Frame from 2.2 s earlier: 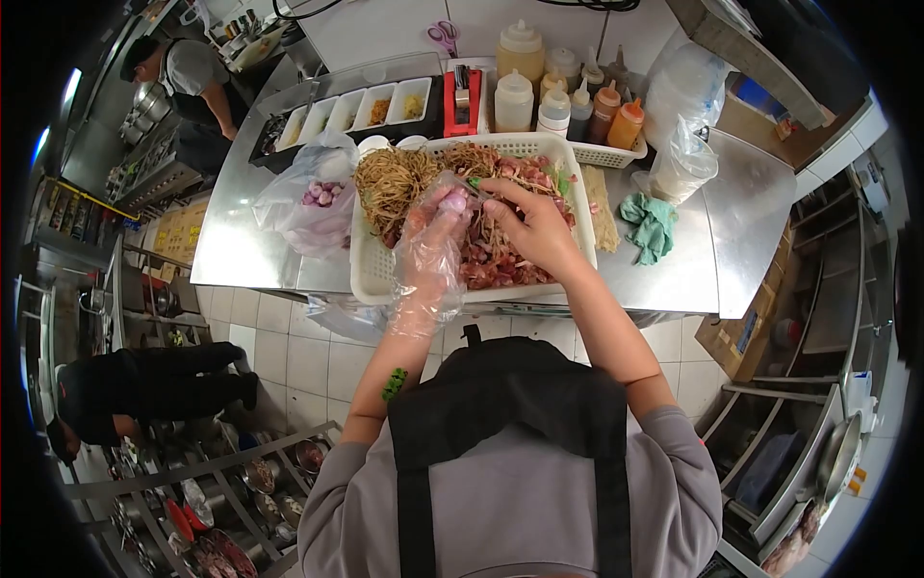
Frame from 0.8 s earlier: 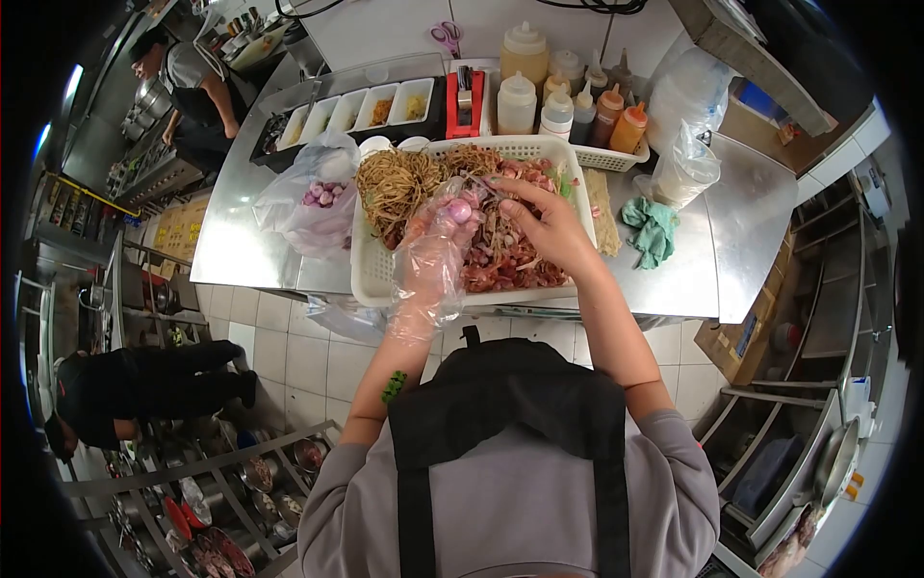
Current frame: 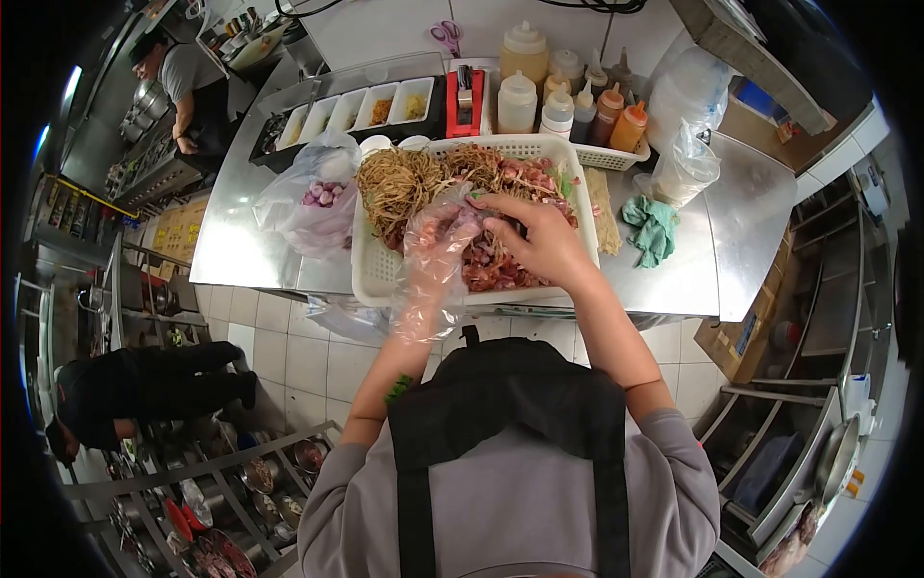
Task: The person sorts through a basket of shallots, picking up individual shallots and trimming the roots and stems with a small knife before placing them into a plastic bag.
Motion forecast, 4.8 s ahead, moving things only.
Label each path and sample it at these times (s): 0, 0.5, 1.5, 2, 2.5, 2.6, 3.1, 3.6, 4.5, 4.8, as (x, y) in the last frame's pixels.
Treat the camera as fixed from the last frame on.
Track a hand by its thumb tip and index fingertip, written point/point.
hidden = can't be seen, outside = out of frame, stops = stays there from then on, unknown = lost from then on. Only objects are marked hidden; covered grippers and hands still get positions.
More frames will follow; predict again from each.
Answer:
small knife: (484, 211) (482, 211) (501, 190) (467, 217) (470, 215) (475, 207) (500, 193) (480, 214) hidden hidden
purple shallot: (463, 220) (461, 218) (448, 209) (446, 221) (447, 220) (452, 217) (454, 212) (449, 223) (305, 160) hidden
left hand: (468, 225)/(458, 200) (465, 223)/(456, 200) (446, 212)/(442, 196) (439, 222)/(442, 207) (447, 220)/(442, 202) (454, 218)/(448, 197) (455, 217)/(455, 196) (444, 216)/(443, 197) (319, 162)/(315, 148) (311, 166)/(310, 166)
right hand: (487, 230)/(482, 203) (485, 226)/(482, 207) (499, 198)/(498, 180) (474, 240)/(467, 207) (473, 235)/(468, 212) (480, 224)/(472, 201) (505, 207)/(503, 184) (489, 236)/(484, 204) (527, 212)/(530, 185) (533, 212)/(535, 191)

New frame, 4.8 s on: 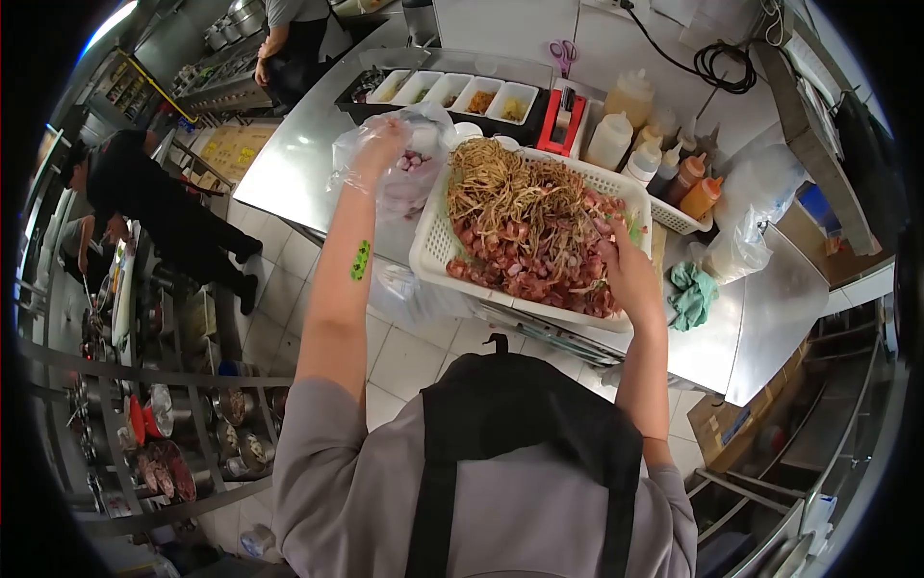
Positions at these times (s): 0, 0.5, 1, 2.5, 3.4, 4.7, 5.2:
small knife: hidden hidden hidden (552, 259) (589, 240) (583, 228) (612, 212)
left hand: (405, 128)/(401, 128) (499, 245)/(495, 234) (531, 241)/(535, 220) (548, 214)/(533, 215) (578, 230)/(583, 215) (578, 232)/(582, 207) (579, 238)/(586, 202)
right hand: (607, 244)/(612, 226) (615, 258)/(622, 239) (624, 281)/(628, 257) (552, 281)/(552, 253) (596, 256)/(602, 228) (587, 238)/(589, 231) (616, 228)/(613, 225)

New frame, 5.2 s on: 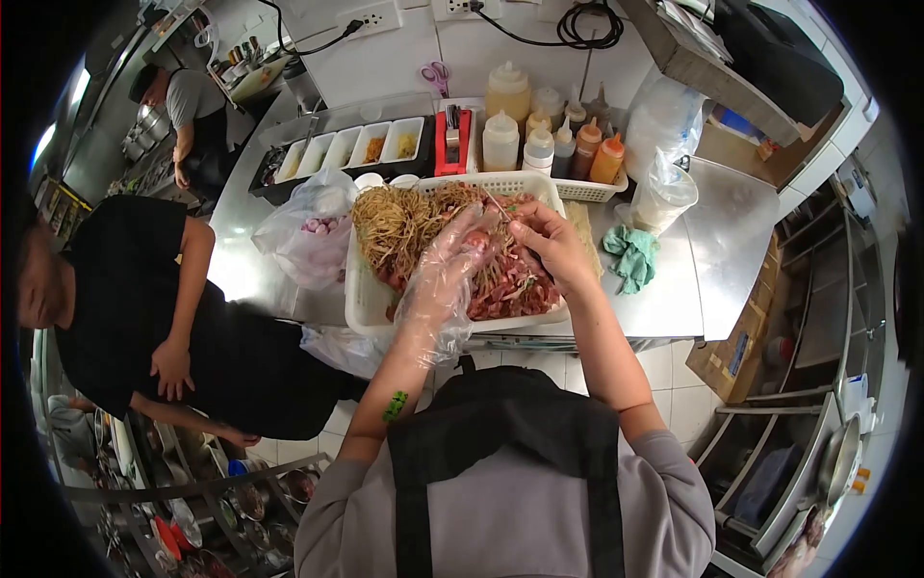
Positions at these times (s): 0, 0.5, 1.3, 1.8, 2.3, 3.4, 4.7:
small knife: (504, 212) (485, 231) (473, 242) (473, 244) (475, 240) (479, 243) (475, 234)
reddish shallot with dry stem: (475, 241) (461, 232) (458, 250) (454, 252) (458, 251) (458, 246) (461, 241)
left hand: (479, 250)/(478, 213) (458, 239)/(456, 214) (465, 243)/(467, 225) (459, 240)/(464, 223) (463, 245)/(466, 233) (465, 244)/(458, 223) (466, 245)/(454, 224)
right hand: (512, 226)/(510, 224) (495, 251)/(495, 229) (483, 254)/(482, 230) (485, 256)/(479, 232) (479, 252)/(485, 236) (487, 255)/(485, 229) (486, 252)/(479, 238)

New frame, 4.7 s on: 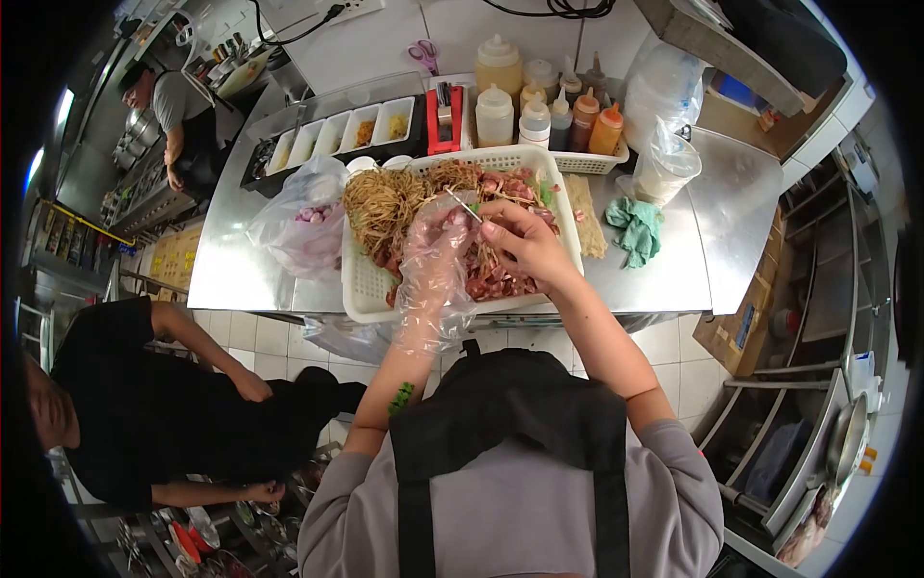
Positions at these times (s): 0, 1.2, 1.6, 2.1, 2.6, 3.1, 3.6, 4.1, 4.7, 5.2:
small knife: (471, 212) (481, 229) (481, 227) (506, 208) (492, 224) (489, 221) (495, 204) (477, 221) (477, 222) (470, 215)
reddish shallot with dry stem: (456, 221) (464, 235) (467, 232) (477, 220) (475, 235) (474, 228) (472, 216) (461, 230) stops
left hand: (462, 225)/(449, 204) (470, 227)/(463, 204) (472, 228)/(470, 210) (475, 221)/(475, 208) (478, 227)/(475, 215) (472, 223)/(471, 200) (469, 215)/(467, 197) (462, 219)/(459, 200) (458, 224)/(454, 204) (461, 221)/(458, 212)
right hand: (484, 230)/(476, 217) (495, 242)/(494, 209) (493, 241)/(490, 218) (511, 221)/(510, 199) (497, 235)/(492, 216) (505, 234)/(498, 205) (503, 220)/(500, 200) (490, 237)/(484, 209) (491, 234)/(492, 204) (478, 228)/(478, 208)

